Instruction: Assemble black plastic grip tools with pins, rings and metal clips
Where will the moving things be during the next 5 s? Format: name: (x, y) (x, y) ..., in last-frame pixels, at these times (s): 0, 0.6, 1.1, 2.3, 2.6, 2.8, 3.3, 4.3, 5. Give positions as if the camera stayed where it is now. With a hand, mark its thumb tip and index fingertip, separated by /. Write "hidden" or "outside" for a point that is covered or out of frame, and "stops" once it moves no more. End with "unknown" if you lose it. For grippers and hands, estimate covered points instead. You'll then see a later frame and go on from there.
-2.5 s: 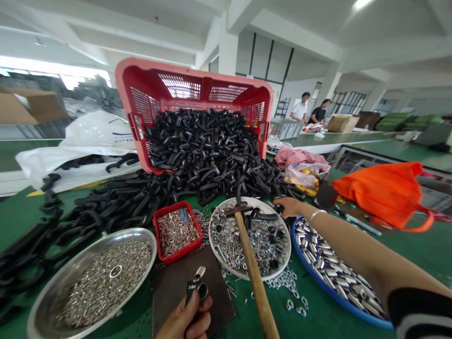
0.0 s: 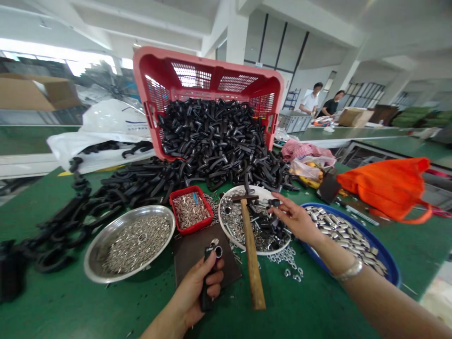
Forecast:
wooden-handled hammer: (251, 245) (251, 245) (251, 245) (251, 245) (251, 245) (251, 245) (251, 245) (251, 245) (261, 243)
black grip body with metal clip: (208, 268) (199, 272) (196, 273) (204, 258) (202, 253) (199, 252) (202, 257) (206, 253) (206, 253)
small black plunger insert: (273, 202) (207, 261) (201, 282) (220, 253) (218, 248) (215, 245) (214, 257) (211, 263) (211, 263)
left hand: (216, 252)/(218, 259) (199, 246)/(212, 262) (190, 262)/(208, 265) (217, 253)/(215, 255) (207, 244)/(208, 250) (204, 241)/(206, 250) (224, 263)/(211, 256) (203, 227)/(199, 223) (194, 218)/(194, 218)
right hand: (274, 211)/(270, 199) (215, 267)/(201, 253) (207, 296)/(197, 281) (224, 239)/(227, 273) (215, 249)/(220, 245) (212, 245)/(218, 247) (220, 243)/(225, 286) (239, 237)/(242, 235) (255, 241)/(255, 222)

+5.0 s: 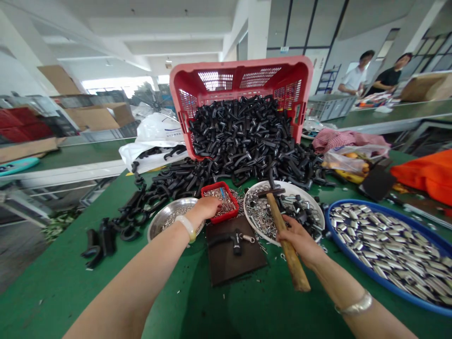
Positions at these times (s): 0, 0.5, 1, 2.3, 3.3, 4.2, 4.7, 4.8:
wooden-handled hammer: (284, 235) (286, 237) (286, 238) (273, 248) (290, 233) stops
black grip body with metal clip: (232, 239) (232, 239) (232, 239) (231, 241) (227, 243) (215, 248) (227, 245) (227, 243)
black hooked lever handle: hidden hidden hidden hidden (130, 223) (206, 252) (214, 255) (215, 255)
small metal pin: hidden (222, 198) (238, 233) (236, 236) hidden hidden hidden hidden
left hand: (221, 210)/(221, 211) (223, 200)/(224, 200) (240, 228)/(238, 228) (239, 254)/(230, 233) (137, 225)/(131, 220) (211, 211)/(221, 210) (223, 206)/(229, 210) (225, 207)/(232, 212)
right hand: (278, 234)/(278, 217) (281, 236)/(280, 217) (280, 238)/(280, 217) (296, 278)/(284, 248) (235, 224)/(239, 230) (223, 227)/(226, 224) (232, 225)/(235, 226) (234, 223)/(236, 226)

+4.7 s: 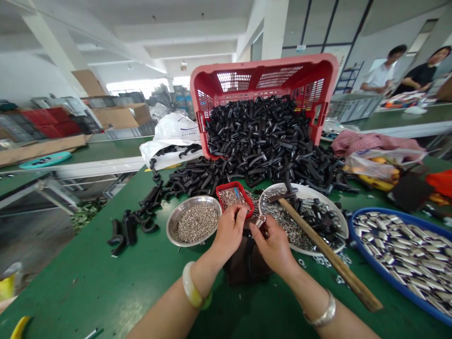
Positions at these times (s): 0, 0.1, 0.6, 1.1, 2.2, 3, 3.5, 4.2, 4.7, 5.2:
black grip body with metal clip: (251, 245) (251, 244) (255, 234) (257, 231) (248, 224) (240, 227) (240, 227) (248, 230) (251, 232) (247, 234)
black hooked lever handle: (234, 254) (235, 254) (253, 255) (257, 259) (248, 247) (240, 247) (240, 247) (241, 247) (248, 248) (250, 252)
left hand: (244, 206)/(249, 210) (245, 207)/(251, 212) (249, 212)/(258, 216) (246, 210)/(252, 206) (253, 236)/(244, 214) (231, 200)/(231, 200) (243, 213)/(242, 215) (248, 228)/(243, 228) (251, 232)/(246, 233) (256, 259)/(248, 232)
right hand: (252, 225)/(255, 227) (254, 224)/(255, 227) (252, 230)/(252, 233) (251, 226)/(254, 234) (240, 204)/(239, 204) (265, 222)/(260, 226) (273, 230)/(264, 231) (263, 230)/(261, 231) (266, 234)/(260, 232) (269, 242)/(261, 231)

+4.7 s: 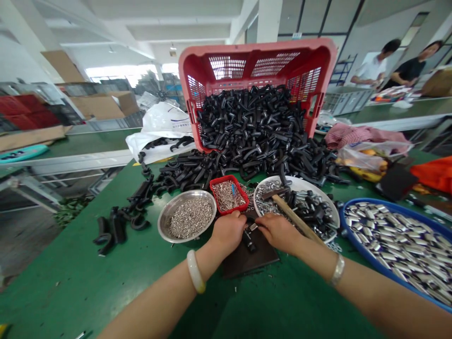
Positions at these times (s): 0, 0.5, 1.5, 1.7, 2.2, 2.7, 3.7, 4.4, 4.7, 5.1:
black grip body with metal clip: (245, 226) (242, 228) (237, 225) (227, 233) (227, 233) (227, 233) (237, 228) (237, 222) stops
black hooked lever handle: (242, 241) (244, 245) (241, 250) stops
left hand: (245, 225)/(240, 226) (251, 252)/(243, 225) (237, 228)/(231, 218) (221, 217)/(219, 212) (193, 220)/(193, 220) (192, 214)/(191, 216) (234, 226)/(233, 225) stops
right hand: (260, 227)/(255, 225) (264, 234)/(255, 224) (256, 224)/(257, 224) (247, 213)/(249, 214) (200, 213)/(200, 210) (207, 210)/(209, 212) (257, 220)/(255, 219) (245, 217)/(241, 216) stops

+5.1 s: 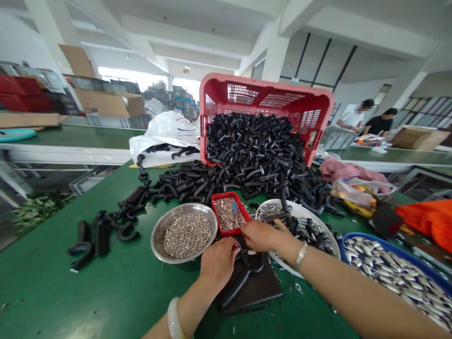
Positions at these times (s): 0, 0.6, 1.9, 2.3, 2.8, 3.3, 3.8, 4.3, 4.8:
black grip body with metal clip: (242, 249) (240, 252) (239, 255) (238, 254) (239, 257) (229, 259) (229, 259) (229, 259) (231, 255)
left hand: (235, 248)/(235, 248) (236, 245)/(236, 247) (237, 249)/(237, 248) (237, 248)/(236, 249) (237, 249)/(236, 249) (238, 236)/(236, 243) (234, 234)/(232, 239) (209, 225)/(210, 225) (231, 242)/(236, 243)
right hand: (249, 241)/(246, 241) (255, 247)/(253, 247) (261, 248)/(256, 250) (262, 248)/(256, 251) (266, 253)/(257, 253) (246, 246)/(240, 241) (237, 238)/(236, 239) (251, 256)/(249, 259) (249, 257)/(247, 255)

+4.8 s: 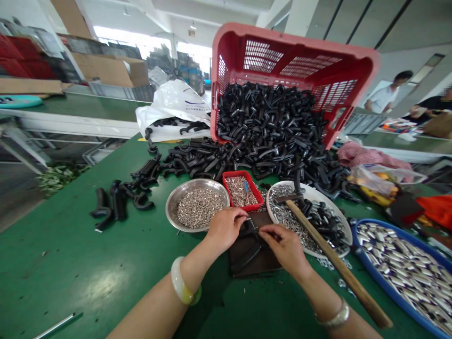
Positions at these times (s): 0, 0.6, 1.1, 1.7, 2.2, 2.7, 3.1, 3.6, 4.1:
black grip body with metal clip: (248, 229) (247, 229) (245, 230) (260, 238) (265, 237) (266, 236) (263, 235) (262, 235) (259, 234)
left hand: (245, 218)/(249, 218) (244, 227)/(244, 226) (246, 227)/(244, 227) (257, 232)/(260, 233) (257, 232)/(257, 231) (257, 236)/(256, 235) (256, 236)/(261, 233) (256, 237)/(262, 235) (258, 238)/(264, 237)
right hand: (263, 232)/(259, 230) (262, 232)/(257, 230) (262, 239)/(251, 235) (271, 257)/(261, 237) (272, 256)/(262, 240) stops

